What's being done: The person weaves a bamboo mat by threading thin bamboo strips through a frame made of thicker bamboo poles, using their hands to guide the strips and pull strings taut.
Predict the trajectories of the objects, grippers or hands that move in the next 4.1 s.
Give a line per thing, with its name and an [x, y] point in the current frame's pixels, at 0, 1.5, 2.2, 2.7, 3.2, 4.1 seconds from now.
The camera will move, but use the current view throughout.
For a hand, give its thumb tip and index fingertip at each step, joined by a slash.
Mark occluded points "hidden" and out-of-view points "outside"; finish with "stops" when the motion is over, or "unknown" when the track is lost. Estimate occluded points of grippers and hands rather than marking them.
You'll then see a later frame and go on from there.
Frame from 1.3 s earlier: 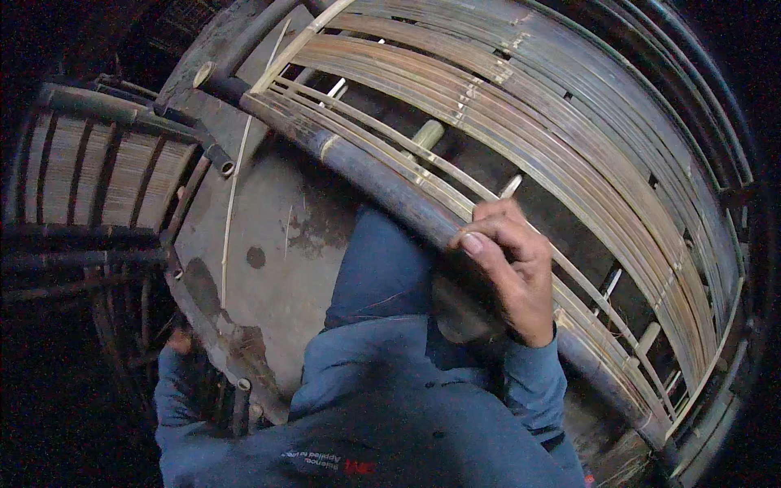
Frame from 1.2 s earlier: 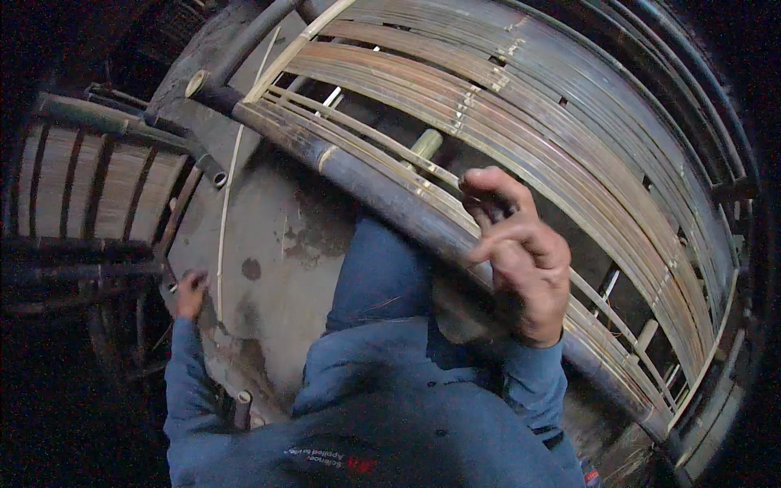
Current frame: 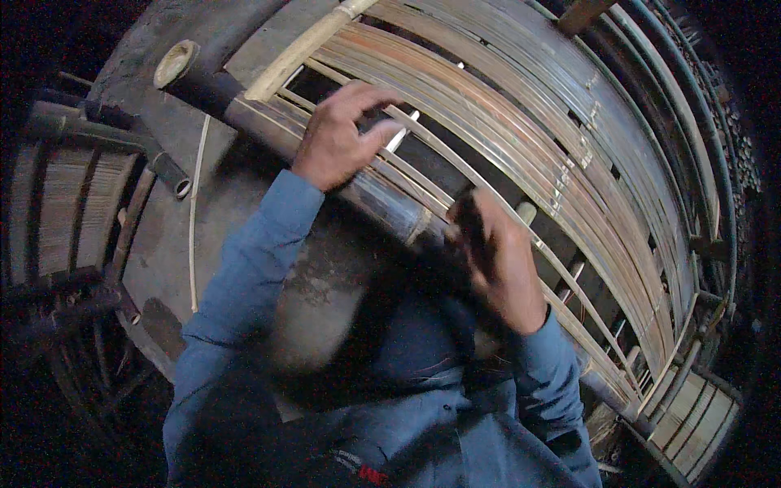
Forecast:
thin orange string: [449, 226] [499, 182] [406, 194] [383, 154] [369, 177] [357, 191]
left hand: [400, 124]/[398, 103] [383, 143]/[386, 136] [378, 120]/[375, 123] [383, 96]/[371, 106] [357, 339]/[356, 318] [291, 391]/[284, 383]
right hand: [464, 237]/[466, 212] [415, 140]/[418, 141] [464, 189]/[443, 196] [528, 202]/[511, 200] [686, 301]/[686, 296] [487, 292]/[462, 287]

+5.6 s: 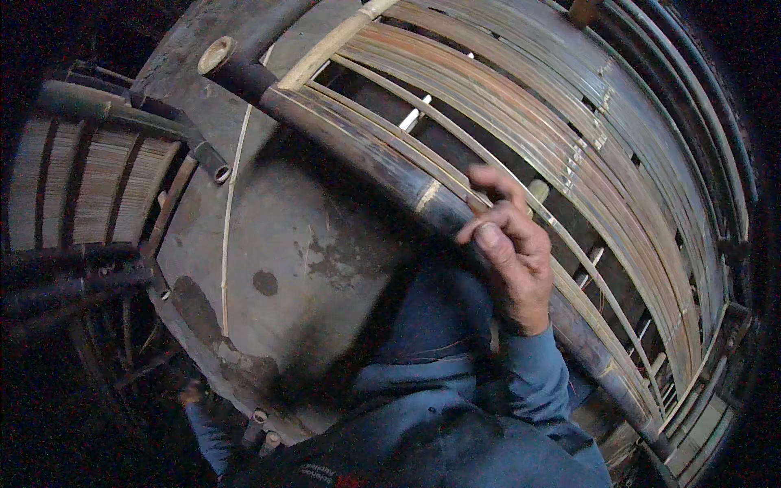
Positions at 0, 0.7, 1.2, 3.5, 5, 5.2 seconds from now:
thin bamboo strip: [543, 215] [539, 213] [525, 224] [527, 215] stops
thin orange string: [397, 152] [503, 318] [521, 300] [393, 184] [424, 160] [425, 167]
left hand: [170, 369]/[177, 373] [398, 112]/[402, 86] [394, 113]/[392, 110] [282, 345]/[275, 337] [367, 204]/[374, 222] [311, 272]/[312, 292]
right hand: [492, 218]/[477, 225] [605, 318]/[592, 317] [606, 217]/[611, 163] [449, 235]/[422, 241] [466, 223]/[458, 241] [475, 222]/[463, 244]

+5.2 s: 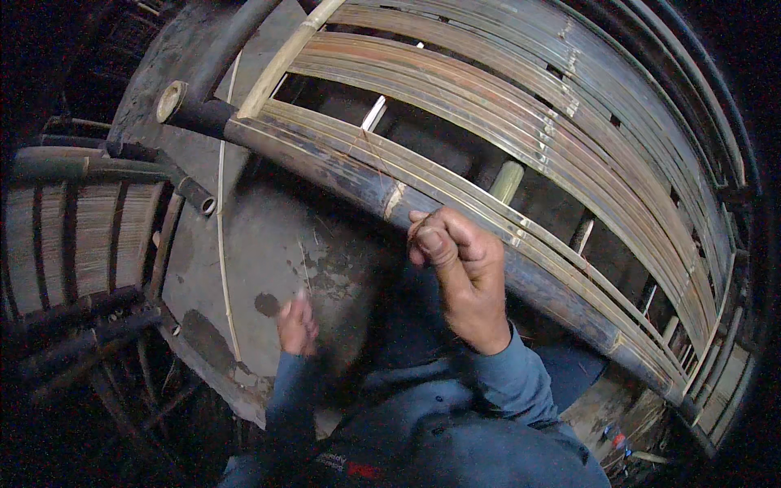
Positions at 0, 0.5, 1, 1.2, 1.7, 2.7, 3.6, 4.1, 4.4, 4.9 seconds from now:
thin orange string: [384, 171] [395, 170] [424, 372] [378, 202] [552, 240] [408, 124] [461, 162] [472, 161] [470, 158] [411, 114]
left hand: [299, 293]/[304, 312] [400, 223]/[399, 221] [280, 360]/[285, 366] [249, 362]/[238, 355] [349, 112]/[340, 80] [362, 107]/[355, 108] [351, 117]/[346, 116] [366, 125]/[374, 118] [360, 102]/[361, 104] [366, 87]/[375, 91]
right hand: [427, 226]/[424, 249] [472, 168]/[447, 183] [566, 172]/[527, 191] [438, 283]/[430, 287] [655, 348]/[635, 351] [425, 120]/[424, 110] [389, 115]/[393, 113] [390, 117]/[398, 115] [409, 118]/[413, 114] [463, 117]/[452, 92]

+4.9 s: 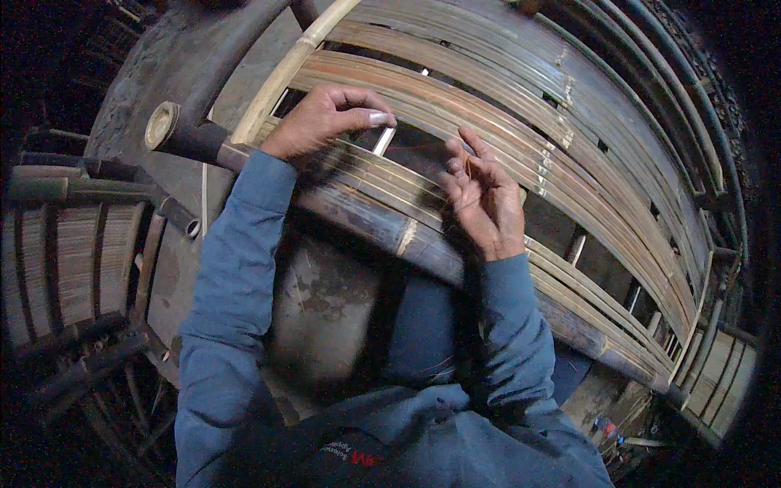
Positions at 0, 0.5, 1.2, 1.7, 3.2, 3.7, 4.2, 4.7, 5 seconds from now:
thin bamboo strip: [537, 248] [537, 248] [537, 248] [537, 248] [537, 248] [537, 248] [599, 292] [577, 276] [577, 276]
thin orange string: [421, 146] [428, 153] [394, 202] [375, 236] [394, 202] stops
thin orange string: hidden hidden hidden hidden [573, 298] [589, 381] [629, 389] [562, 310] [552, 302]
left hand: [384, 122]/[390, 125] [381, 110]/[379, 91] [449, 373]/[447, 311] [319, 385]/[320, 382] [342, 290]/[340, 266] [583, 372]/[567, 361] [584, 273]/[582, 257] [558, 245]/[545, 241] [543, 235]/[539, 231]
right hand: [478, 157]/[463, 127] [508, 217]/[512, 209] [659, 326]/[643, 269] [611, 325]/[585, 293] [575, 315]/[577, 317] [597, 402]/[590, 398] [660, 461]/[655, 454] [597, 268]/[596, 256] [556, 250]/[554, 243]

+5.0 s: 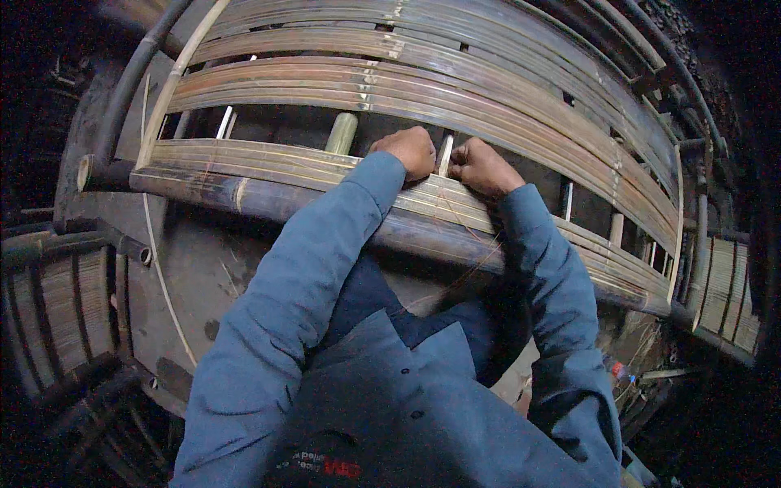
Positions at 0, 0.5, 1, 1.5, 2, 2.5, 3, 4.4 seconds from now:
thin orange string: [466, 232] [469, 193] [580, 333] [379, 240] [436, 255] [340, 233] [482, 253] [438, 216]
left hand: [426, 160]/[424, 159] [445, 154]/[451, 155] [468, 271]/[467, 249] [259, 443]/[255, 440] [324, 302]/[308, 267] [212, 336]/[223, 338] [174, 365]/[163, 359] [151, 341]/[141, 334]
right hand: [451, 173]/[449, 167] [468, 181]/[464, 166] [699, 321]/[700, 330] [475, 266]/[451, 269] [517, 267]/[499, 268] [564, 224]/[547, 228] [553, 313]/[526, 322] [552, 302]/[559, 291]

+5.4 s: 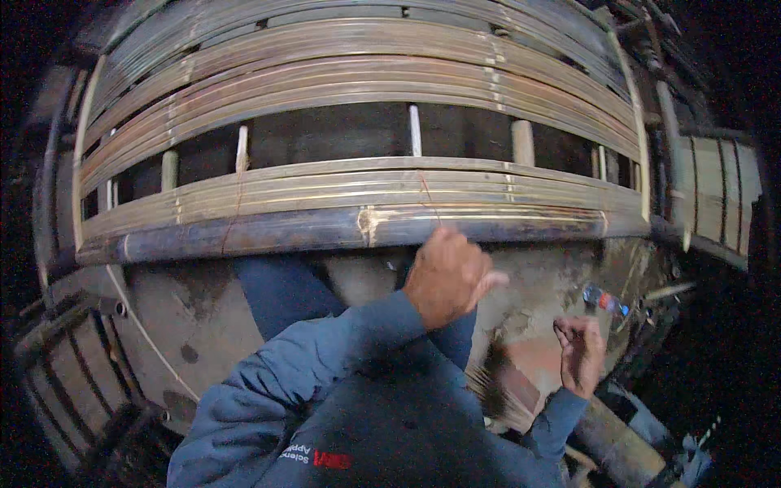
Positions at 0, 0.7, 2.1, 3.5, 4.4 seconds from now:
thin orange string: [430, 201] [587, 250] [462, 149] [446, 197] [491, 248]
left hand: [499, 284]/[475, 274] [410, 154]/[407, 138] [412, 145]/[418, 143] [443, 390]/[447, 375] [387, 153]/[374, 156]
right hand: [592, 327]/[582, 314] [659, 337]/[646, 335] [476, 157]/[479, 153] [551, 343]/[559, 312] [583, 306]/[559, 325]

